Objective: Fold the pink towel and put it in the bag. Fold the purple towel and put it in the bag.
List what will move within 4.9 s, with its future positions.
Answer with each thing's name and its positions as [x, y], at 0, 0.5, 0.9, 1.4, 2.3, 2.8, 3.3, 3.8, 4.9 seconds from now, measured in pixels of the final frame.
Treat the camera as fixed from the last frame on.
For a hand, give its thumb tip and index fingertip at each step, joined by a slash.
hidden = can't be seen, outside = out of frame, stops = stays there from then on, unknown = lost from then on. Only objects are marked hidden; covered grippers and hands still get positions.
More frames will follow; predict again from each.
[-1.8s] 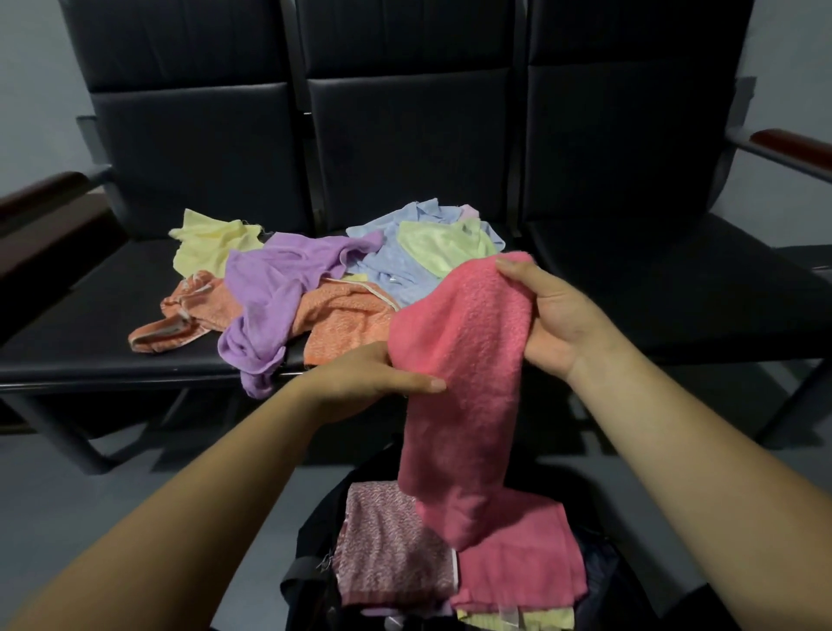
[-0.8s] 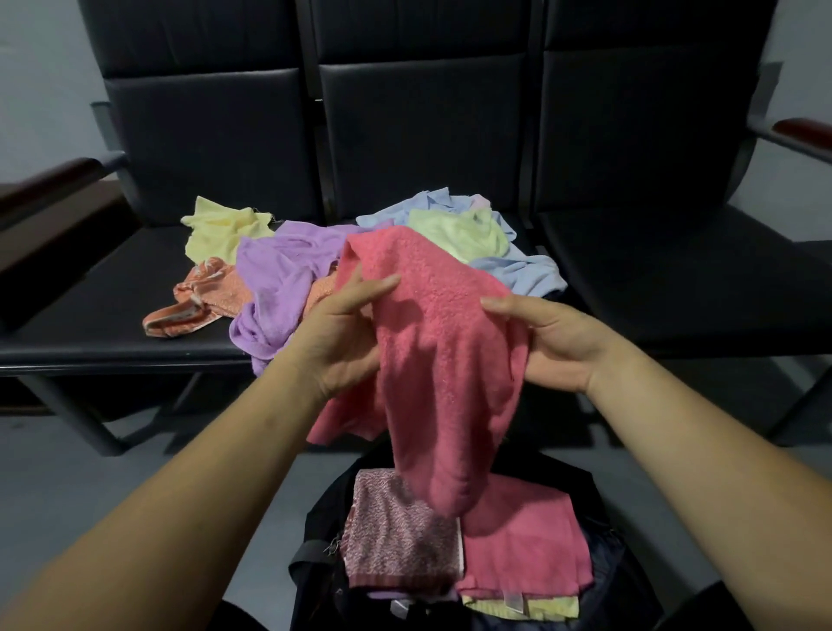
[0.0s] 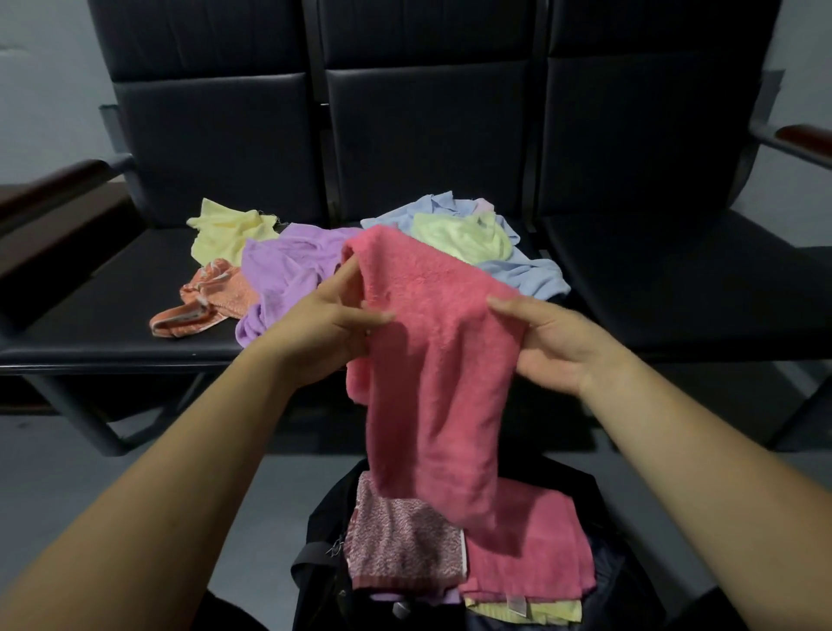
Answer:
pink towel: [435, 364] [468, 347] [441, 346] [452, 330] [464, 350] [470, 349] [487, 366] [527, 375] [528, 527]
left hand: [395, 318]/[400, 254] [383, 278]/[392, 288] [391, 273]/[391, 256] [394, 257]/[404, 232] [434, 281]/[447, 283] [428, 313]/[431, 308] [441, 310]/[438, 303] [478, 317]/[481, 305] [484, 475]/[489, 464]
right hand: [479, 307]/[463, 300] [507, 280]/[499, 273] [514, 276]/[515, 270] [491, 273]/[500, 230] [511, 275]/[498, 280] [509, 304]/[516, 286] [527, 338]/[537, 295] [582, 328]/[585, 305] [558, 487]/[574, 490]

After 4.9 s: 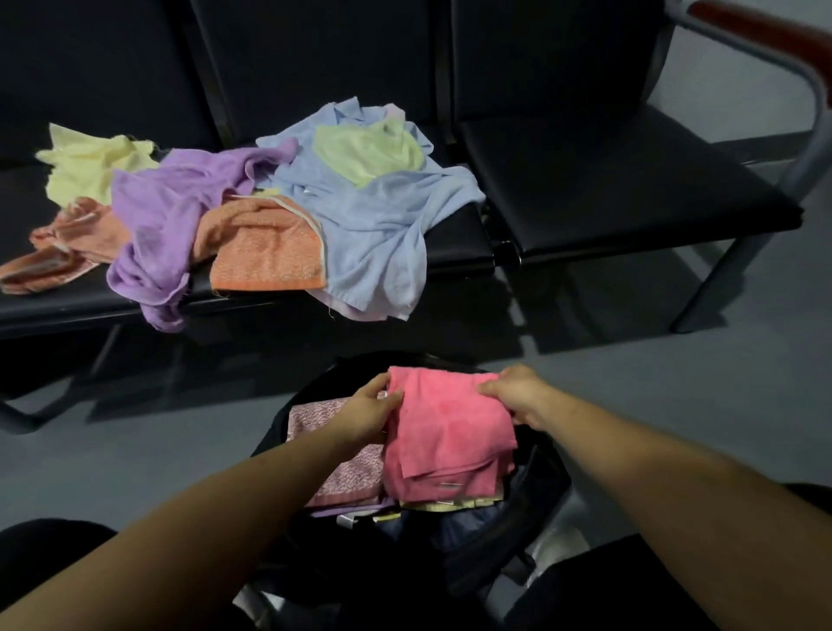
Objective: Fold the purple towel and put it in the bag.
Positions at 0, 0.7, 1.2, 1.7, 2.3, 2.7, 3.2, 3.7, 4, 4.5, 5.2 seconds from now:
pink towel: [446, 429] [449, 405] stops
purple towel: [172, 215] [172, 215] [172, 184] [147, 194] [120, 181] [153, 102] outside [283, 145] [354, 166] [315, 208] [309, 252]
left hand: [403, 389]/[409, 379] [340, 289]/[344, 297] [181, 249]/[147, 236] [104, 198]/[104, 205] outside outside unknown
right hand: [476, 390]/[489, 390] [413, 281]/[408, 277] [293, 215]/[305, 204] [170, 185]/[185, 214] [178, 53]/[156, 53] outside unknown

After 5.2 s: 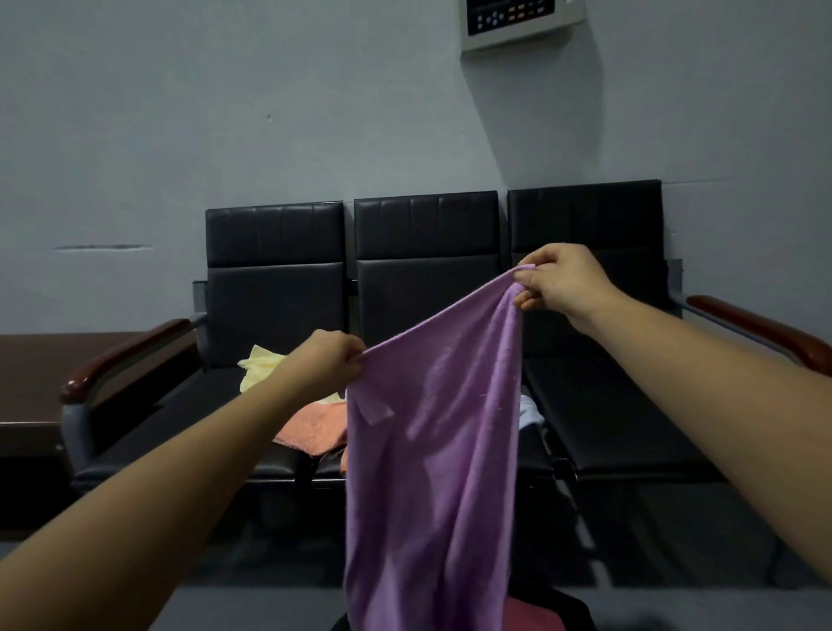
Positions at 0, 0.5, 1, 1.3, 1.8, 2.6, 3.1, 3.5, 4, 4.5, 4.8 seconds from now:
purple towel: [435, 455] [462, 462] [435, 475] [452, 462] [472, 398] [458, 437] [471, 441] [472, 448] [461, 489] [456, 500] [456, 488]
left hand: [354, 362]/[361, 367] [374, 342]/[385, 342] [419, 321]/[414, 331] [409, 400]/[406, 410] [409, 249]/[410, 240] [400, 315]/[402, 325] [444, 401]/[442, 396] [454, 420]/[462, 420] [416, 384]/[443, 387] [428, 394]/[444, 407] [442, 436]/[446, 436]
right hand: [518, 272]/[515, 272] [528, 291]/[511, 290] [423, 337]/[431, 340] [460, 315]/[459, 322] [523, 215]/[528, 216] [475, 279]/[480, 276] [475, 295]/[470, 294] [490, 307]/[484, 306] [485, 372]/[465, 389] [458, 391]/[451, 393] [467, 375]/[465, 376]

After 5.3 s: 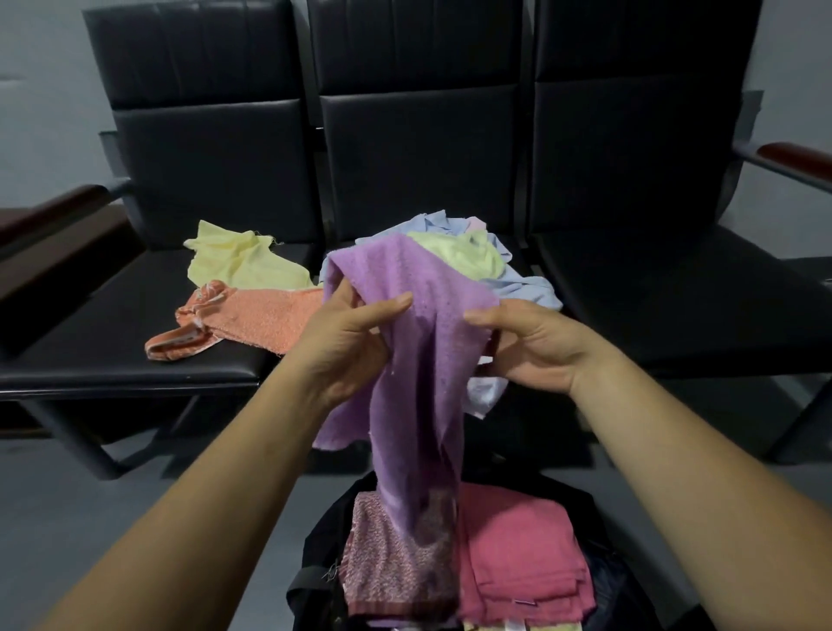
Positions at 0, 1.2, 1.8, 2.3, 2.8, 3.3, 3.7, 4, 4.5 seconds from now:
purple towel: [413, 364] [448, 355] [459, 370] [448, 346] [444, 354] [470, 375] [445, 356] [445, 365] [436, 373]
left hand: [412, 307]/[410, 270] [383, 277]/[394, 259] [382, 285]/[380, 263] [374, 282]/[373, 266] [422, 281]/[424, 242] [437, 317]/[448, 306] [394, 279]/[397, 268] [400, 319]/[402, 309] [404, 328]/[396, 289]
right hand: [459, 311]/[438, 310] [507, 260]/[495, 249] [511, 261]/[497, 253] [508, 263]/[504, 259] [428, 324]/[458, 226] [495, 261]/[493, 266] [474, 309]/[468, 270] [474, 301]/[509, 262] [481, 351]/[473, 305]

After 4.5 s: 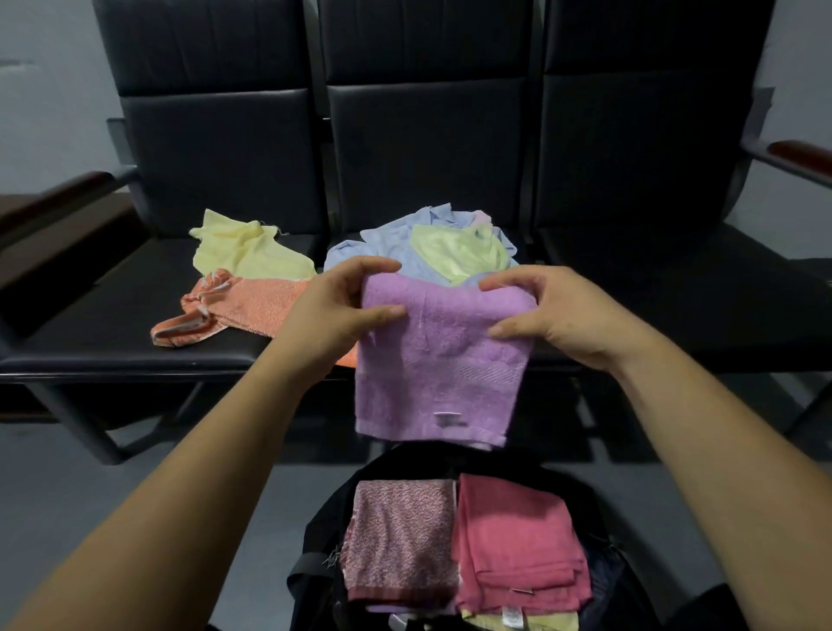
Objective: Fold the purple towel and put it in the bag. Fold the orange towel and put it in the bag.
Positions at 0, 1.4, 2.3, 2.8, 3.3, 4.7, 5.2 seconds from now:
purple towel: [439, 360] [410, 431] [401, 526] [392, 500] stops
orange towel: [266, 307] [266, 307] [266, 307] [266, 307] [322, 262] hidden hidden
left hand: [409, 314]/[402, 275] [374, 373]/[380, 375] [365, 480]/[361, 483] [372, 351]/[377, 357] [376, 324]/[360, 306] [285, 13]/[315, 34] [292, 150]/[278, 196]
right hand: [485, 339]/[477, 293] [464, 383]/[462, 394] [455, 467]/[456, 472] [449, 350]/[447, 359] [423, 320]/[433, 321] [516, 189]/[508, 188] [650, 99]/[634, 43]

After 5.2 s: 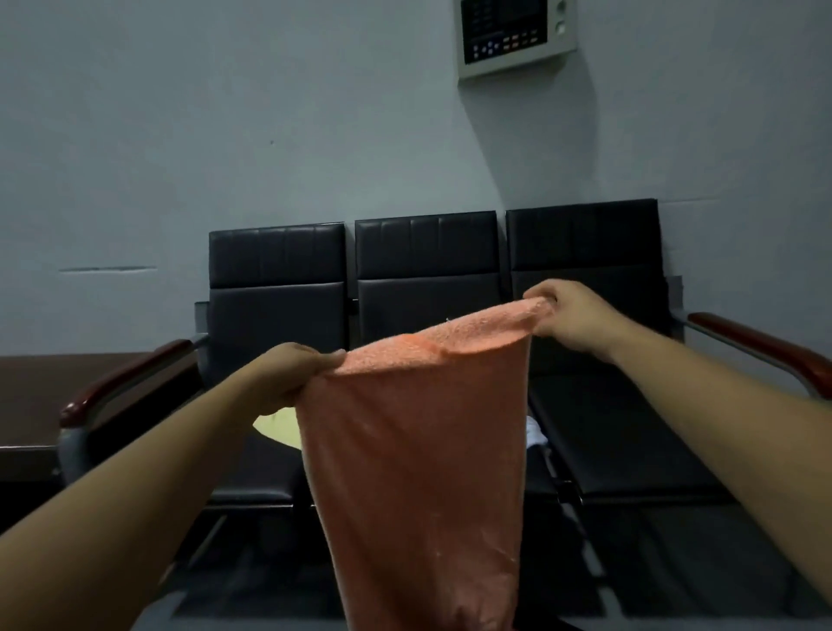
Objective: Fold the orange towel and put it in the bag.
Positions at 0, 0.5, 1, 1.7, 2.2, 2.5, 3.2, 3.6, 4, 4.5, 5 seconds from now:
orange towel: [422, 462] [429, 473] [436, 474] [444, 453] [451, 445] [462, 462] [441, 466] [457, 455] [450, 430] [432, 435] [448, 470]
left hand: [350, 359]/[338, 379] [328, 358]/[320, 357] [341, 367]/[347, 380] [343, 350]/[348, 350] [339, 324]/[339, 318] [368, 329]/[382, 333] [418, 341]/[411, 350] [392, 342]/[375, 343] [392, 289]/[383, 285] [378, 289]/[378, 287] [411, 353]/[429, 350]
right hand: [531, 332]/[521, 305] [534, 327]/[529, 327] [530, 321]/[527, 315] [541, 284]/[535, 293] [548, 284]/[541, 296] [535, 299]/[516, 291] [431, 317]/[436, 332] [475, 312]/[485, 325] [495, 264]/[497, 273] [481, 281]/[473, 284] [482, 326]/[480, 336]

